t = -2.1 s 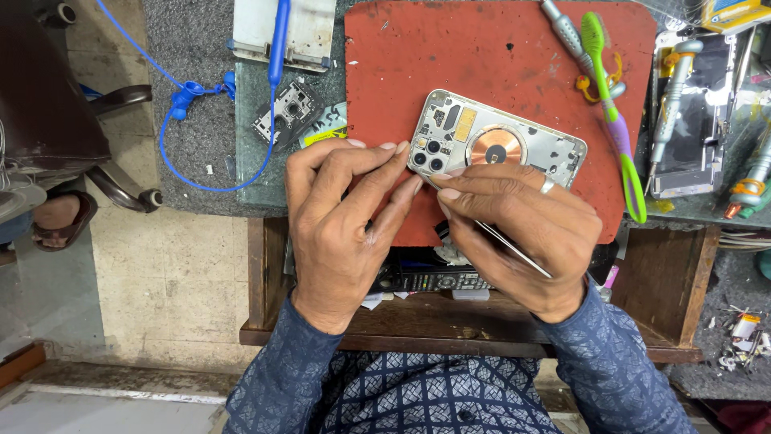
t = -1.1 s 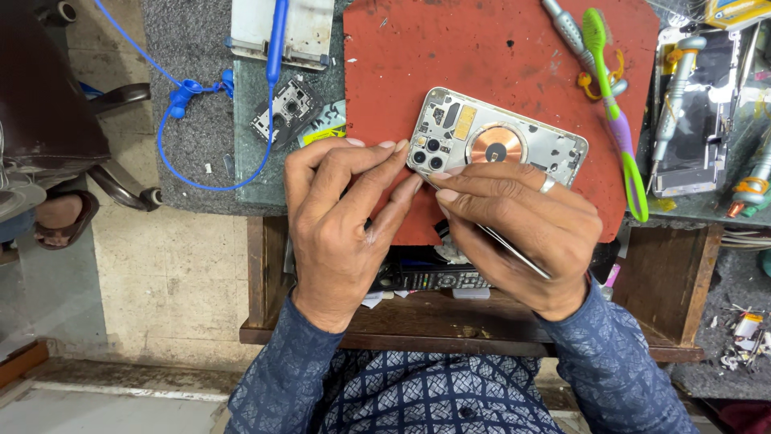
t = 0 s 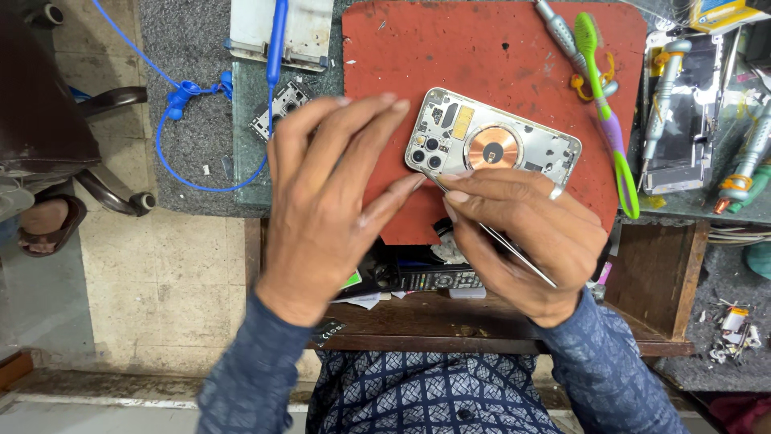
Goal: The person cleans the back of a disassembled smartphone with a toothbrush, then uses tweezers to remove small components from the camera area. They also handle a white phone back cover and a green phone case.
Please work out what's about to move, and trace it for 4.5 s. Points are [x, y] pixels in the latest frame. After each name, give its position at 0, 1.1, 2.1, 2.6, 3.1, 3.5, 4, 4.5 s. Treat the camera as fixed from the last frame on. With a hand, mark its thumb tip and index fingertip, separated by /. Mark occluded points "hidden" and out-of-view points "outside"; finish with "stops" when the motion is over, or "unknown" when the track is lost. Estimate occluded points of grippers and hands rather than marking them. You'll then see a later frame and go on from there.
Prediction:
metal tweezers: [492, 230] [500, 264] [502, 262] [503, 257] [499, 259] [490, 266] [489, 269] [474, 275]
left hand: [416, 189]/[405, 108] [435, 228]/[421, 115] [440, 227]/[419, 123] stops
right hand: [451, 204]/[459, 195] [460, 235]/[477, 233] [461, 234]/[476, 231] [463, 233]/[478, 227] [458, 234]/[470, 230] [451, 233]/[464, 233] [455, 238]/[464, 233] [446, 244]/[458, 239]

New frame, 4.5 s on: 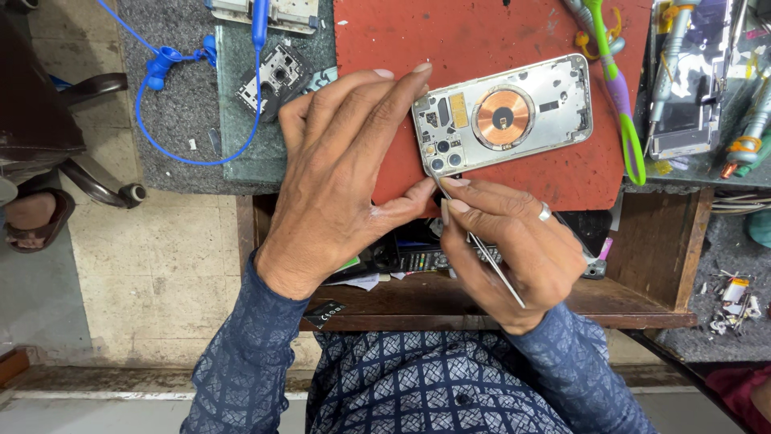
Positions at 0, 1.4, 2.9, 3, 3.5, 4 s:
metal tweezers: [478, 241] [475, 244] [479, 236] [476, 221] [479, 212] [544, 241]
left hand: [438, 193]/[421, 76] [437, 198]/[418, 76] [435, 194]/[419, 74] [433, 194]/[418, 73] [435, 193]/[419, 74] [430, 191]/[420, 147]
right hand: [448, 210]/[462, 203] [443, 204]/[464, 208] [444, 195]/[461, 194] [444, 187]/[460, 184] [448, 184]/[462, 179] [506, 218]/[525, 216]

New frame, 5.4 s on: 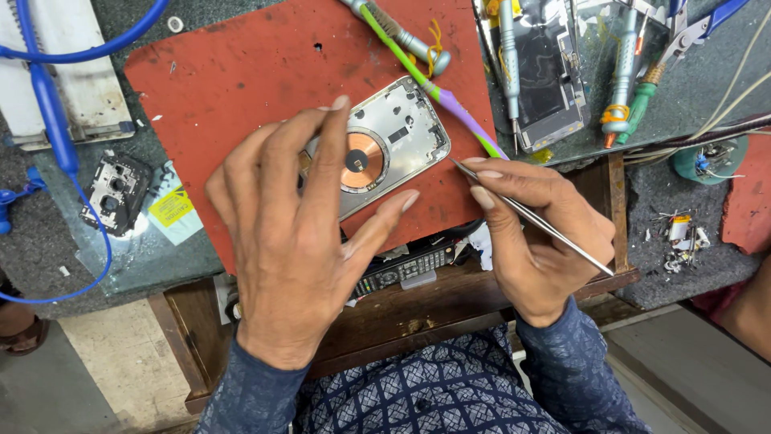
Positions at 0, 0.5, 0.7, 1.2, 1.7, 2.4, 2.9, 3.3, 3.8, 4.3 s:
metal tweezers: [534, 218] [538, 209] [542, 203] [516, 220] [517, 208] [494, 187] [501, 190] [506, 188] [500, 188] [495, 186]
left hand: [406, 201]/[340, 105] [429, 176]/[378, 79] [426, 176]/[375, 81] [425, 175]/[380, 86] [426, 181]/[380, 93] [418, 185]/[391, 77] [416, 185]/[389, 78] [418, 186]/[391, 81] [418, 186]/[390, 79] [421, 185]/[395, 84]
right hand: [482, 184]/[492, 176] [483, 171]/[502, 179] [488, 165]/[504, 175] [474, 176]/[490, 186] [475, 171]/[488, 171] [452, 148]/[468, 154] [458, 156]/[475, 160] [465, 151]/[478, 159] [458, 150]/[473, 158] [458, 154]/[474, 158]

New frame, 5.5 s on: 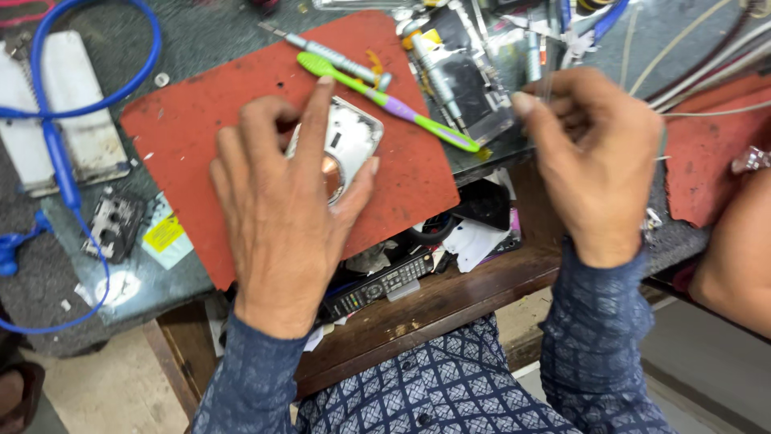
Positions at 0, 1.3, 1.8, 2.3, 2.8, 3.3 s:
disassembled smartphone with copper coil: [331, 163] [309, 194] [307, 200] stops
metal tweezers: [546, 82] [438, 41] stops
thin metal scalpel blade: [538, 28] [538, 28] [547, 32] [538, 49] [524, 38] hidden
left hand: [371, 167]/[324, 89] [300, 176]/[282, 129] [288, 198]/[261, 150] [293, 209]/[257, 161] [298, 215]/[249, 162] [241, 220]/[191, 189]
right hand: [525, 96]/[538, 94] [556, 49]/[566, 28] [561, 51]/[570, 24] [555, 68]/[560, 40] [552, 54]/[551, 30] [557, 47]/[554, 34]

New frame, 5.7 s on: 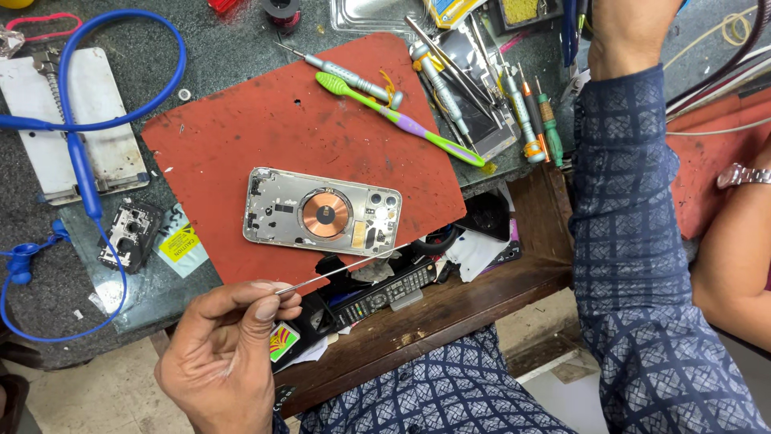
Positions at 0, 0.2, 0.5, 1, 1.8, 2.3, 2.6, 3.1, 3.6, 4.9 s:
disassembled smartphone with copper coil: [323, 213] [323, 213] [323, 213] [309, 205] stops
thin metal scalpel blade: [343, 269] [344, 260] [338, 275] [273, 205] [255, 203] [257, 202] [260, 199] [259, 200] [258, 209] [258, 210]
left hand: [270, 297]/[262, 287] [274, 296]/[265, 282] [312, 286]/[307, 277] [281, 254]/[214, 168] [275, 250]/[215, 168] [271, 246]/[199, 173] stops

